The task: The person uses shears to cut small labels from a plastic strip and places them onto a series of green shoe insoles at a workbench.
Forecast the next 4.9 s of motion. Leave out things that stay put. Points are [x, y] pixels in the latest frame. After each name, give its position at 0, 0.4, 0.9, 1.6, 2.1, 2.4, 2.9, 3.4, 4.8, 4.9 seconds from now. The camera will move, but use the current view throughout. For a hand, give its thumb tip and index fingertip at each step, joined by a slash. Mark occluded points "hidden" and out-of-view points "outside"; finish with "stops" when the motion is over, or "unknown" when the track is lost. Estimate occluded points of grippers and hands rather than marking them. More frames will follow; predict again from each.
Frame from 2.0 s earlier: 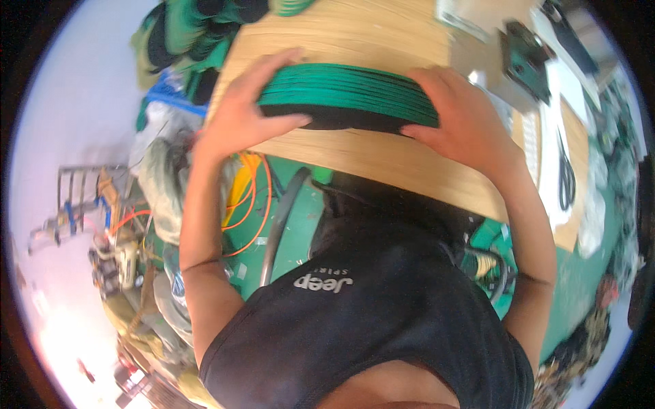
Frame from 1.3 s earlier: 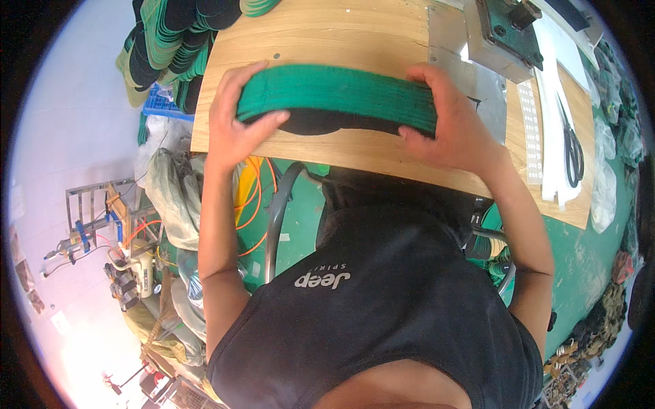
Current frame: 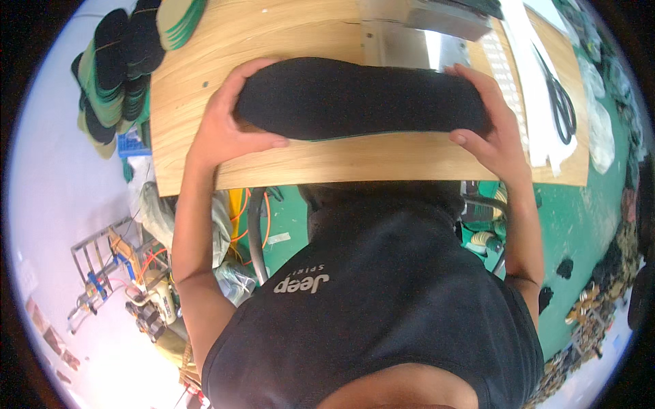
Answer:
stack of black and green insoles: [358, 99] [366, 101] [368, 102] [358, 67] [348, 42] [342, 38] [345, 44] [344, 46] [346, 39] [346, 39]
clear plastic strip of white labels: [503, 74] [503, 74] [503, 74] [503, 74] [503, 74] [503, 74] hidden hidden [480, 96] [487, 131]
left hand: [285, 143]/[272, 63] [289, 147]/[267, 50] [281, 147]/[268, 63] [284, 113]/[252, 25] [274, 78]/[240, 7] [269, 67]/[238, 6] [270, 72]/[239, 9] [268, 74]/[237, 10] [450, 107]/[452, 109] [452, 97]/[455, 111]
right hand: [449, 135]/[460, 70] [452, 132]/[472, 70] [452, 137]/[470, 76] [448, 90]/[454, 40] [437, 62]/[445, 22] [442, 58]/[451, 25] [450, 67]/[456, 35] [454, 68]/[455, 39] [466, 6]/[475, 9] [488, 41]/[489, 46]

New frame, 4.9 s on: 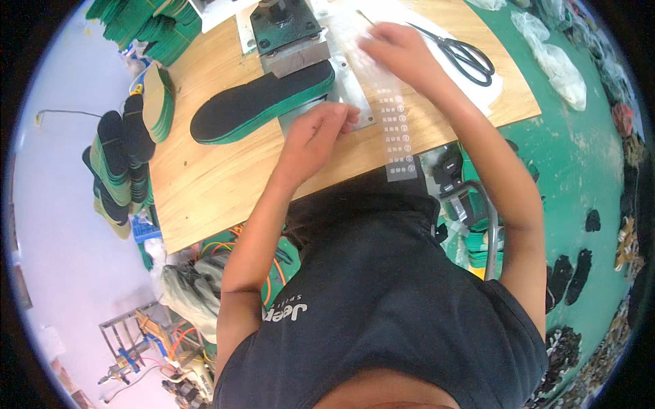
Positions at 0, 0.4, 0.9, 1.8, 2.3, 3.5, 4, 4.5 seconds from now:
clear plastic strip of white labels: [392, 118] [395, 169] [374, 157] [356, 170] [367, 170] [388, 170] [365, 153] [362, 119]
black shears: [461, 56] [461, 56] [461, 56] [502, 72] [449, 188] [501, 138] [448, 47] [445, 49]
left hand: [341, 106]/[360, 116] [382, 108]/[396, 112] [371, 135]/[390, 143] [349, 129]/[360, 138] [368, 130]/[374, 138] [395, 159]/[394, 154] [359, 134]/[368, 129] [284, 96]/[261, 61]
right hand: [362, 47]/[372, 50] [418, 212]/[419, 205] [460, 77]/[458, 67] [493, 82]/[486, 59] [465, 220]/[429, 167] [483, 141]/[473, 123] [454, 57]/[455, 32] [377, 103]/[372, 108]

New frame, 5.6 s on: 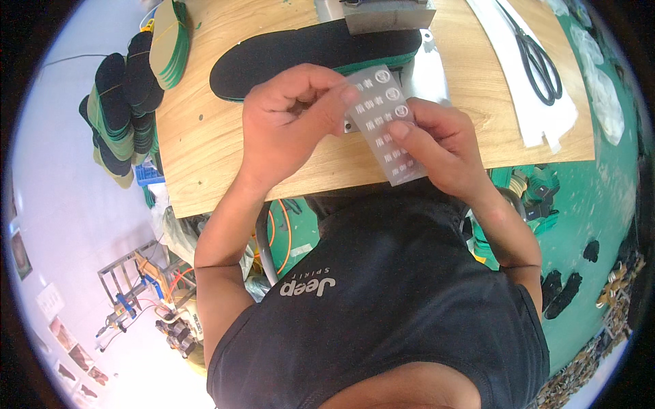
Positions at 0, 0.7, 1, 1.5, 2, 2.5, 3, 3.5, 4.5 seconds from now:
clear plastic strip of white labels: [385, 123] [379, 119] [400, 109] [403, 102] [408, 101] [404, 102] [402, 106] [409, 103] [410, 102]
left hand: [351, 96]/[351, 92] [340, 89]/[346, 82] [326, 54]/[318, 12] [337, 75]/[324, 20] [342, 75]/[314, 25] [345, 76]/[317, 24] [340, 73]/[334, 19] [327, 65]/[321, 38] [284, 49]/[286, 47]
right hand: [394, 129]/[386, 135] [387, 115]/[374, 122] [410, 97]/[395, 110] [408, 61]/[396, 77] [409, 60]/[395, 74] [409, 58]/[395, 70] [409, 56]/[396, 67] [428, 77]/[414, 91] [413, 61]/[400, 75]

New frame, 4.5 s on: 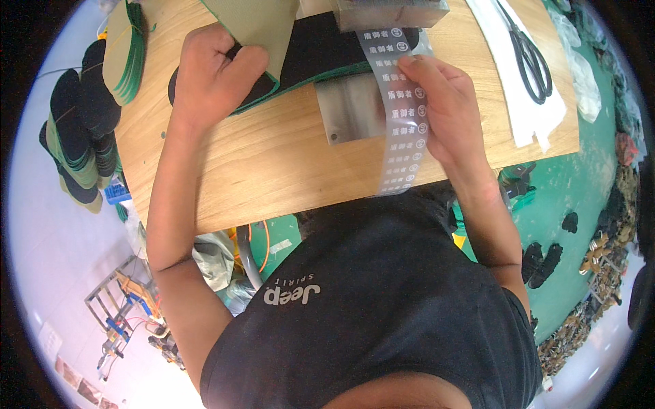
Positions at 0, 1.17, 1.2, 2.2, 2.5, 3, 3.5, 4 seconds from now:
stack of black and green insoles: [285, 56] [282, 56] [281, 58] [298, 47] [269, 58] [273, 60] [293, 44] [262, 60]
left hand: [255, 49]/[257, 46] [241, 40]/[253, 24] [243, 40]/[254, 26] [315, 70]/[298, 13] [236, 31]/[243, 20] [253, 40]/[254, 30] [316, 73]/[300, 23] [224, 33]/[225, 22]
right hand: [408, 61]/[393, 76] [411, 51]/[399, 69] [410, 52]/[398, 70] [431, 67]/[416, 78] [414, 57]/[402, 71] [396, 55]/[388, 75] [423, 62]/[409, 75] [400, 57]/[391, 73]

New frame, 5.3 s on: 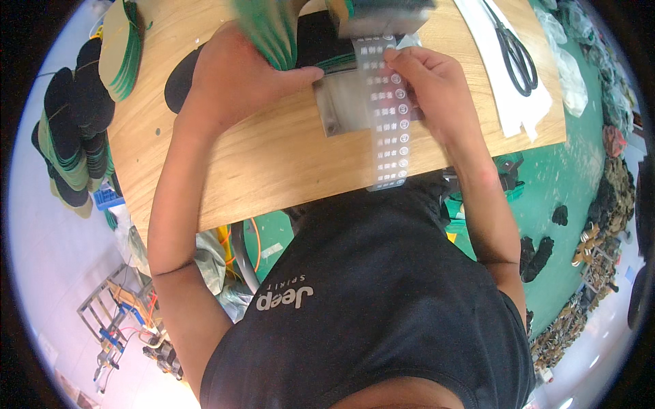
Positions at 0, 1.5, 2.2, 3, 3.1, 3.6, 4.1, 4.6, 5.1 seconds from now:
stack of black and green insoles: [289, 43] [260, 59] [292, 45] [252, 57] [254, 57] [259, 57] [287, 44] [303, 42] [299, 39]
clear plastic strip of white labels: [389, 107] [391, 102] [389, 110] [391, 103] [390, 103] [389, 103] [389, 111] [419, 99] [421, 100]
left hand: [311, 63]/[291, 14] [227, 40]/[209, 22] [310, 71]/[287, 29] [227, 42]/[217, 23] [226, 46]/[213, 21] [229, 46]/[212, 27] [300, 71]/[276, 29] [305, 70]/[283, 29] [301, 63]/[286, 33]
right hand: [392, 51]/[386, 72] [384, 43]/[381, 63] [388, 53]/[384, 69] [387, 46]/[387, 70] [386, 47]/[387, 72] [384, 47]/[387, 73] [386, 54]/[388, 77] [440, 50]/[427, 61] [442, 44]/[430, 54]

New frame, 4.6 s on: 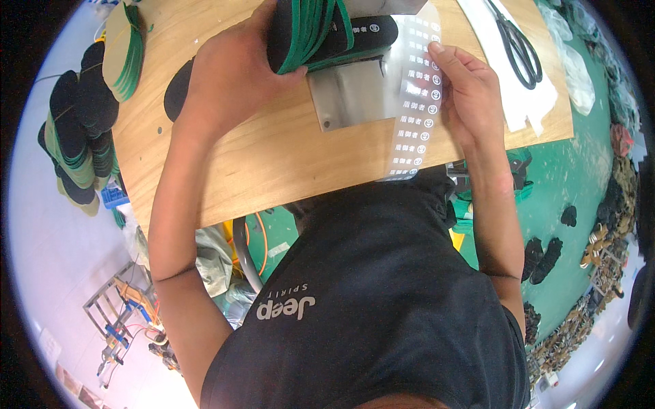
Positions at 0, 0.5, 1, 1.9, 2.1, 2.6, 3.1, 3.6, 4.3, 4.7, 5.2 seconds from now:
stack of black and green insoles: [299, 39] [295, 37] [247, 56] [248, 56] [254, 57] [276, 42] [234, 56] [242, 56] [256, 53] [275, 40] [284, 40]
clear plastic strip of white labels: [419, 94] [422, 95] [392, 97] [390, 96] [392, 104] [396, 104] [391, 95] [387, 97] [390, 105] [387, 104] [455, 105]
left hand: [301, 66]/[279, 27] [297, 59]/[281, 31] [214, 29]/[202, 23] [217, 41]/[197, 23] [237, 43]/[221, 26] [291, 70]/[271, 33] [214, 41]/[199, 32] [214, 48]/[182, 19] [233, 50]/[211, 33] [264, 51]/[236, 26] [289, 66]/[266, 28]
right hand: [438, 44]/[426, 55] [442, 38]/[429, 48] [382, 44]/[387, 67] [376, 44]/[383, 67] [378, 44]/[384, 69] [403, 52]/[397, 70] [384, 45]/[385, 66] [375, 45]/[379, 66] [383, 51]/[388, 71] [384, 55]/[386, 74] [494, 53]/[478, 49]

